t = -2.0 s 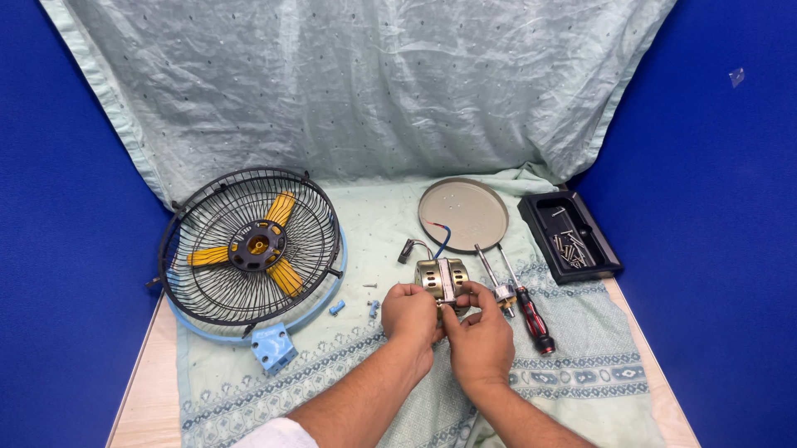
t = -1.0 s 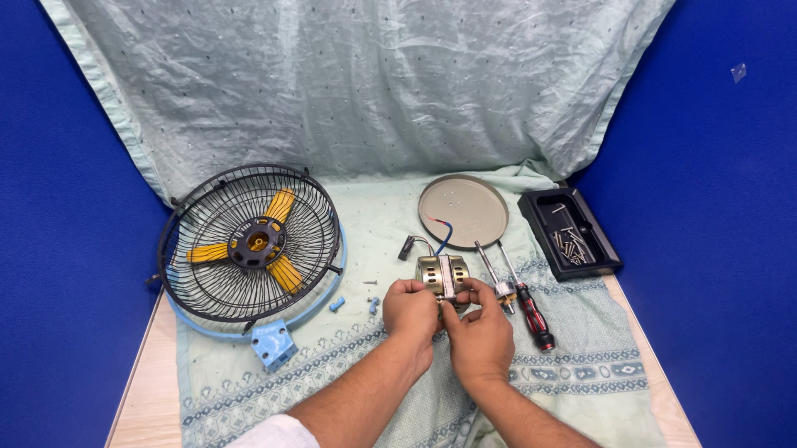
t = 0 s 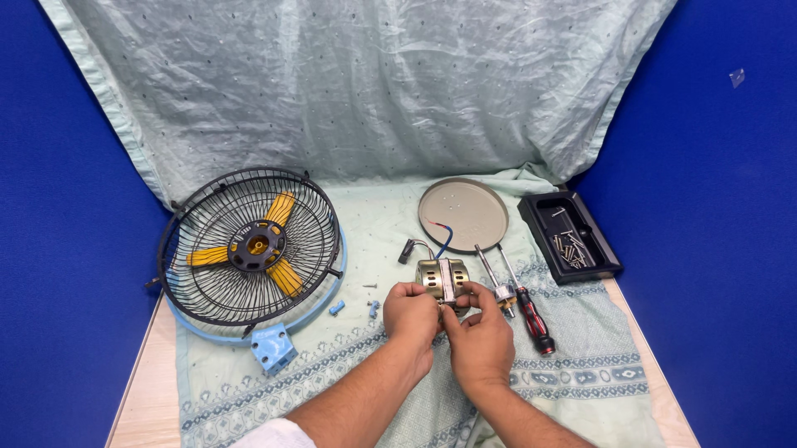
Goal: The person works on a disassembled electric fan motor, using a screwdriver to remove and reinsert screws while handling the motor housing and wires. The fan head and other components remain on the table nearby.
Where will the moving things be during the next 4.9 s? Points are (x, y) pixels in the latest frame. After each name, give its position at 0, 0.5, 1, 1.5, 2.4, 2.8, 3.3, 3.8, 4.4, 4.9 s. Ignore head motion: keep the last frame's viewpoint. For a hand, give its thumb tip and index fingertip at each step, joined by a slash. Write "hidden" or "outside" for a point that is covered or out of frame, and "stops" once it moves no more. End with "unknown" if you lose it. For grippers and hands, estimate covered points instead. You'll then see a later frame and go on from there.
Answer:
metal fan motor with wires: (443, 285) (446, 282) (458, 277) (457, 279) (455, 280) (456, 279) (459, 280) (457, 288) (476, 272) (476, 272)
left hand: (433, 305)/(425, 290) (436, 298)/(425, 292) (439, 303)/(426, 290) (436, 302)/(426, 287) (436, 305)/(427, 289) (443, 299)/(429, 290) (441, 297)/(425, 276) (438, 302)/(426, 284) (423, 304)/(412, 299) (418, 297)/(410, 297)
right hand: (442, 312)/(465, 289) (443, 311)/(465, 288) (445, 310)/(465, 286) (443, 312)/(464, 287) (444, 313)/(464, 289) (444, 313)/(465, 288) (447, 313)/(465, 288) (453, 314)/(459, 293) (572, 257)/(576, 253) (570, 247)/(566, 246)

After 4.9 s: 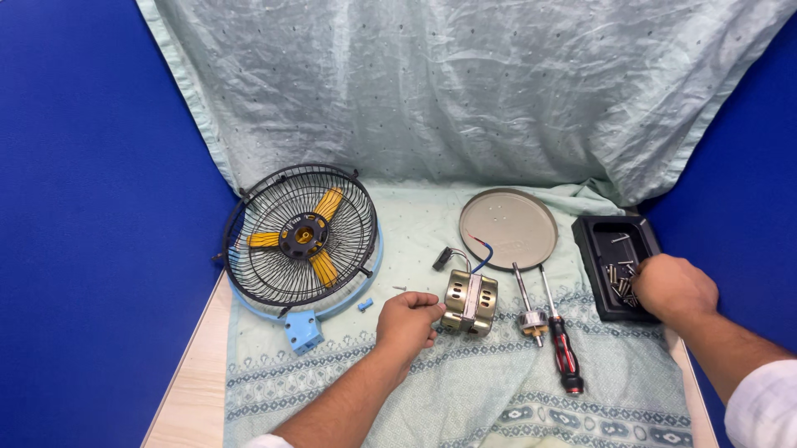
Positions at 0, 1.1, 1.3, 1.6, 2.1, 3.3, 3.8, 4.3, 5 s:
metal fan motor with wires: (470, 304) (470, 304) (470, 304) (470, 304) (470, 304) (470, 304) (480, 305) (477, 306) (449, 306)
small silver screw: hidden (531, 302) (525, 307) (504, 295) (487, 285) (493, 291) hidden hidden (480, 292)
left hand: (444, 307)/(439, 305) (533, 300)/(524, 294) (523, 307)/(517, 308) (498, 298)/(501, 293) (480, 290)/(484, 286) (488, 293)/(490, 297) (464, 269)/(433, 256) (467, 285)/(462, 296) (430, 318)/(425, 281)
right hand: (642, 280)/(638, 278) (533, 316)/(524, 309) (532, 313)/(524, 310) (542, 304)/(536, 299) (633, 283)/(633, 278) (503, 295)/(494, 296) (529, 292)/(519, 294) (516, 290)/(511, 290) (486, 292)/(482, 294)

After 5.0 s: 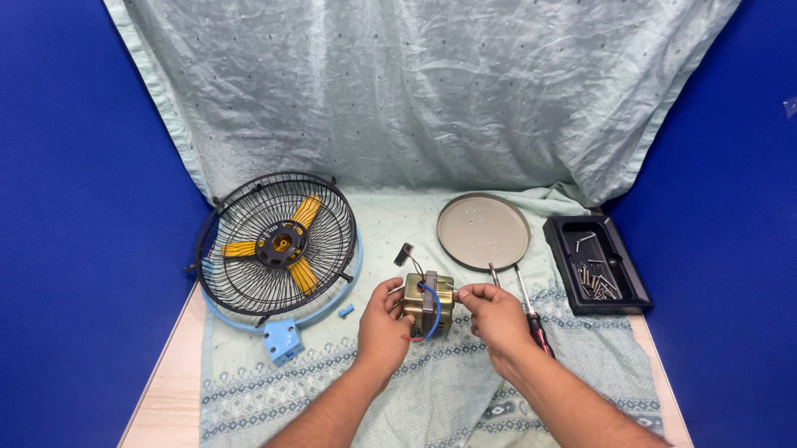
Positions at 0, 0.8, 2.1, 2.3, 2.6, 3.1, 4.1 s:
metal fan motor with wires: (428, 305) (432, 302) (444, 303) (438, 300) (426, 304) (412, 303) (390, 310)
small silver screw: (456, 294) (448, 332) hidden hidden hidden hidden hidden
left hand: (409, 321)/(403, 284) (425, 330)/(424, 325) (432, 325)/(428, 328) (422, 321)/(419, 323) (417, 320)/(416, 326) (404, 309)/(401, 310) (422, 325)/(421, 319)
right hand: (462, 293)/(458, 295) (458, 339)/(451, 341) (454, 324)/(452, 328) (450, 327)/(445, 329) (445, 327)/(433, 327) (492, 292)/(487, 281) (444, 297)/(435, 296)

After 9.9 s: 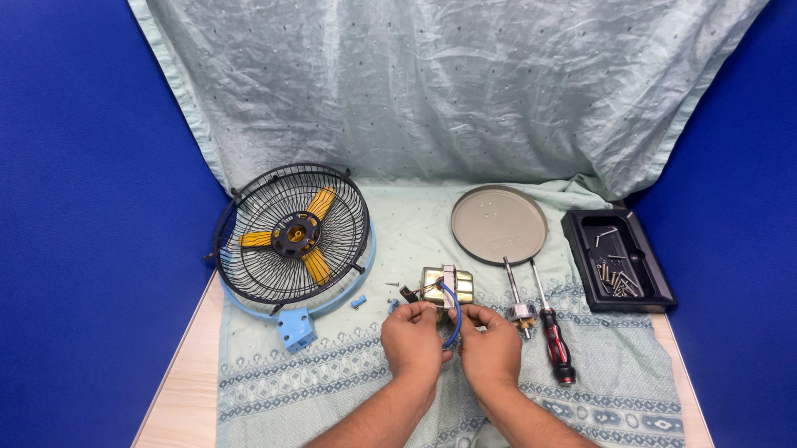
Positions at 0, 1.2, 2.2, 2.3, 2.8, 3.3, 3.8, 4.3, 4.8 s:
left hand: (432, 308)/(436, 311) (430, 302)/(430, 311) (434, 303)/(431, 306) (434, 306)/(432, 310) (435, 302)/(438, 311) (433, 309)/(429, 312) (437, 307)/(431, 314) (434, 317)/(409, 251) (443, 337)/(459, 256)
right hand: (452, 311)/(452, 315) (452, 310)/(453, 315) (453, 310)/(454, 315) (453, 309)/(455, 313) (456, 310)/(458, 312) (455, 310)/(458, 313) (456, 309)/(460, 311) (455, 303)/(460, 299) (482, 307)/(462, 293)

